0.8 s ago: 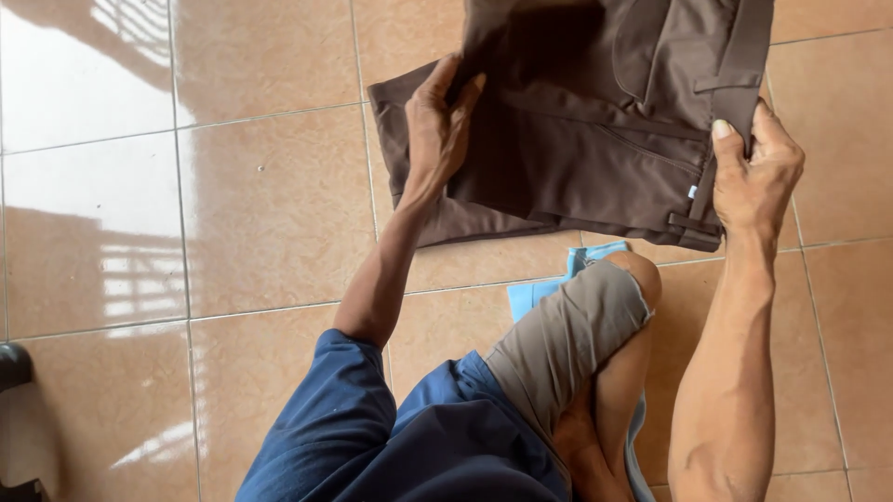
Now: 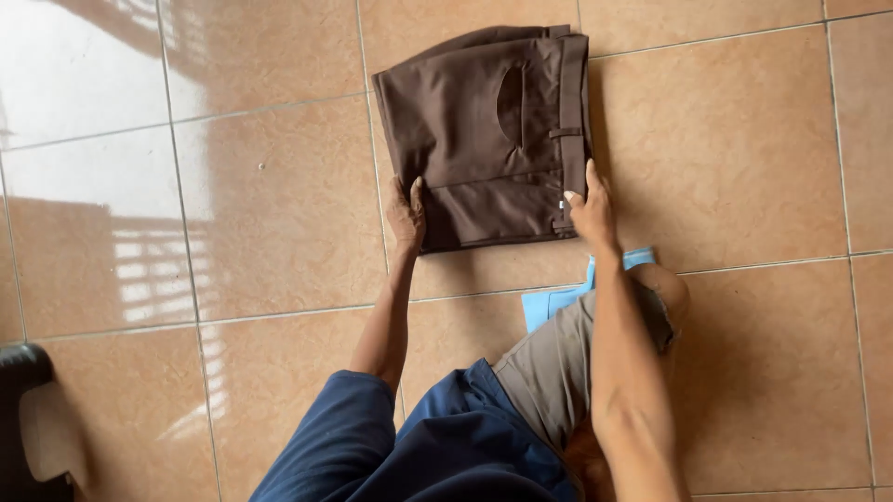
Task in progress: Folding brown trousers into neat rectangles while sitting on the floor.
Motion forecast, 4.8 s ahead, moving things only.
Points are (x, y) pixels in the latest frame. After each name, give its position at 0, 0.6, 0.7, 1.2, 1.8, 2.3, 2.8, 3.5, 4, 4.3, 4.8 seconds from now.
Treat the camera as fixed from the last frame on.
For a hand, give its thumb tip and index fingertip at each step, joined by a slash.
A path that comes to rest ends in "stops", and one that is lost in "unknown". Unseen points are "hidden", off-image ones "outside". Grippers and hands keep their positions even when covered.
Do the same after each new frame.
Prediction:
folded brown trousers: (486, 142) (514, 113) stops
left hand: (418, 179)/(406, 177) (492, 132)/(445, 93) (569, 131)/(529, 79) outside outside outside outside outside outside outside (801, 456)/(805, 415)
right hand: (570, 190)/(592, 158) (683, 195)/(739, 176) (754, 231)/(822, 221) outside outside outside outside outside outside outside outside

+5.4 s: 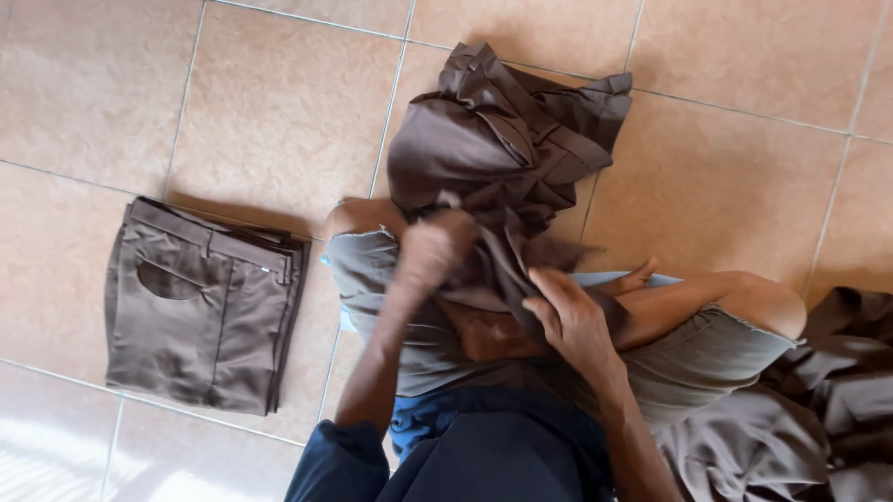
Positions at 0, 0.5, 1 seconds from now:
crumpled brown trousers: (495, 165) (510, 157) (566, 147)
left hand: (473, 235)/(469, 233) (497, 218)/(488, 162) (463, 143)/(471, 124)
right hand: (530, 295)/(535, 271) (549, 188)/(558, 158) (657, 176)/(700, 165)

